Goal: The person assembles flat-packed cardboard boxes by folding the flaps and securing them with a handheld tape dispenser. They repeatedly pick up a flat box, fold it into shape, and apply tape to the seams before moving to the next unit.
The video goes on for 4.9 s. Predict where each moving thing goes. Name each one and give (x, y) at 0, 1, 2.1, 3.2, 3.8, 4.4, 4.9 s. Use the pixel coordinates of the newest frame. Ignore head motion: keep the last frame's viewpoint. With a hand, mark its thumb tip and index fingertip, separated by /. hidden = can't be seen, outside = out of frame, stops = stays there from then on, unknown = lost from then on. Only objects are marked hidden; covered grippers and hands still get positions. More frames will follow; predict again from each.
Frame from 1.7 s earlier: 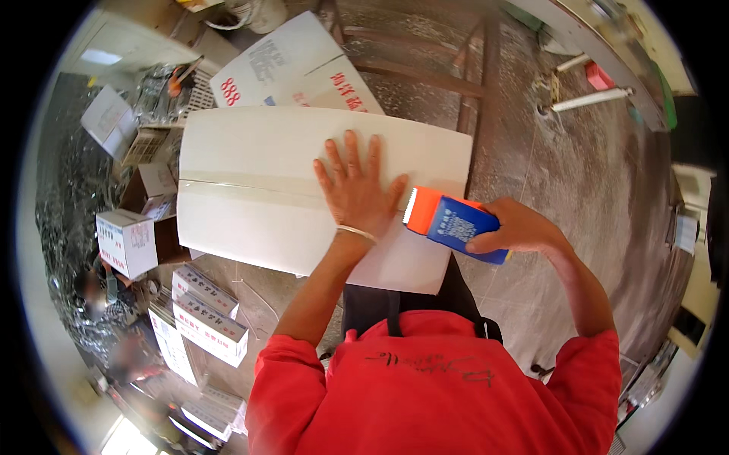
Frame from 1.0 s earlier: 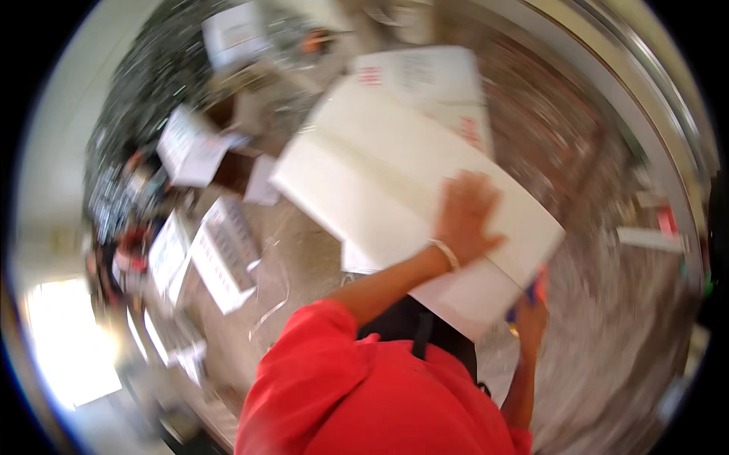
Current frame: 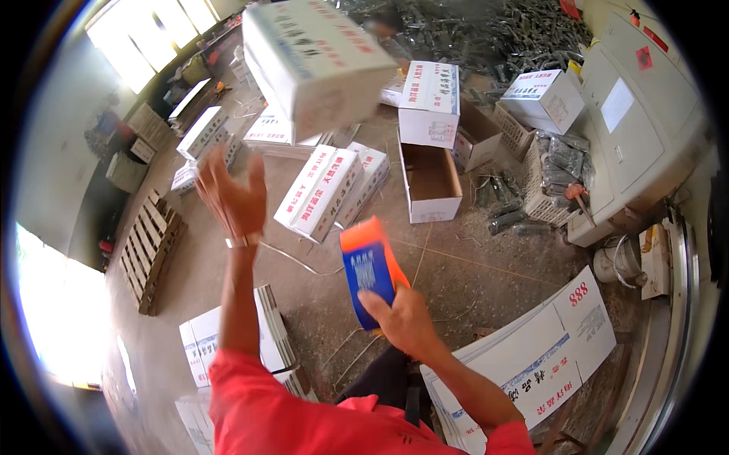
orange and blue tape dispenser: (371, 271) outside (492, 441) (564, 448) outside outside outside
white printed cardboard box: (526, 364) (549, 382) (558, 381) (600, 426) (604, 426) (613, 429) (592, 448)
left hand: (255, 160)/(225, 144) (442, 375)/(437, 354) (440, 376)/(434, 361) outside (577, 408)/(603, 416) (523, 421)/(522, 422) (603, 371)/(622, 358)
right hand: (371, 297)/(383, 303) outside (483, 434)/(489, 442) (551, 452)/(544, 452) outside outside outside

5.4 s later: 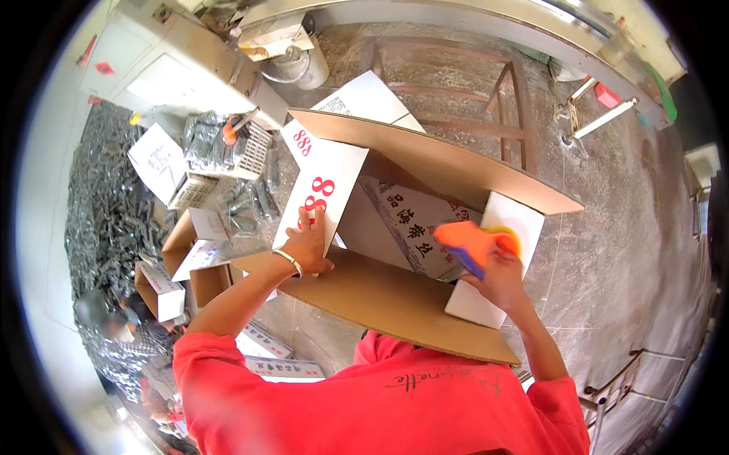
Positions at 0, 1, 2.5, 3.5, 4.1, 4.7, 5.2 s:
orange and blue tape dispenser: (476, 246) (467, 276) (438, 242) (342, 220) (536, 263) (551, 276) (555, 215)
white printed cardboard box: (399, 233) (416, 217) (382, 229) (368, 239) (424, 235) (444, 231) (403, 234)
left hand: (326, 267)/(317, 206) (380, 115)/(357, 98) (400, 215)/(406, 227) (306, 189)/(282, 191) (442, 210)/(423, 181) (494, 215)/(473, 182) (426, 190)/(386, 167)
right hand: (470, 274)/(484, 247) (468, 312)/(475, 293) (455, 268)/(450, 252) (346, 227)/(355, 223) (550, 280)/(546, 272) (552, 291)/(558, 289) (543, 224)/(544, 226)

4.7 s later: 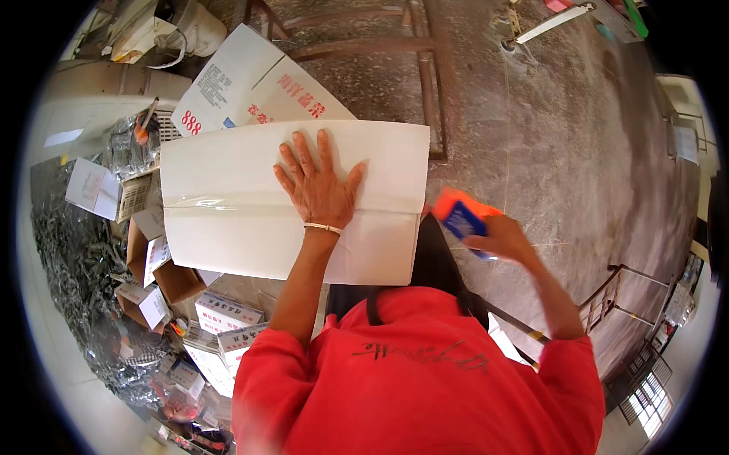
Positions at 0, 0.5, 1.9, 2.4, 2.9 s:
orange and blue tape dispenser: (467, 221) (462, 143) (302, 211) (399, 271) (344, 163)
white printed cardboard box: (294, 202) (278, 203) (219, 398) stops
white printed cardboard box: (260, 89) (260, 89) (260, 89) (311, 128) (301, 144)
left hand: (361, 164)/(320, 133) (271, 158)/(227, 147) (249, 283)/(250, 282) (326, 242)/(323, 251) (328, 256)/(327, 259)
right hand: (468, 242)/(481, 234) (445, 157)/(451, 156) (291, 218)/(305, 204) (394, 275)/(401, 279) (336, 187)/(351, 171)

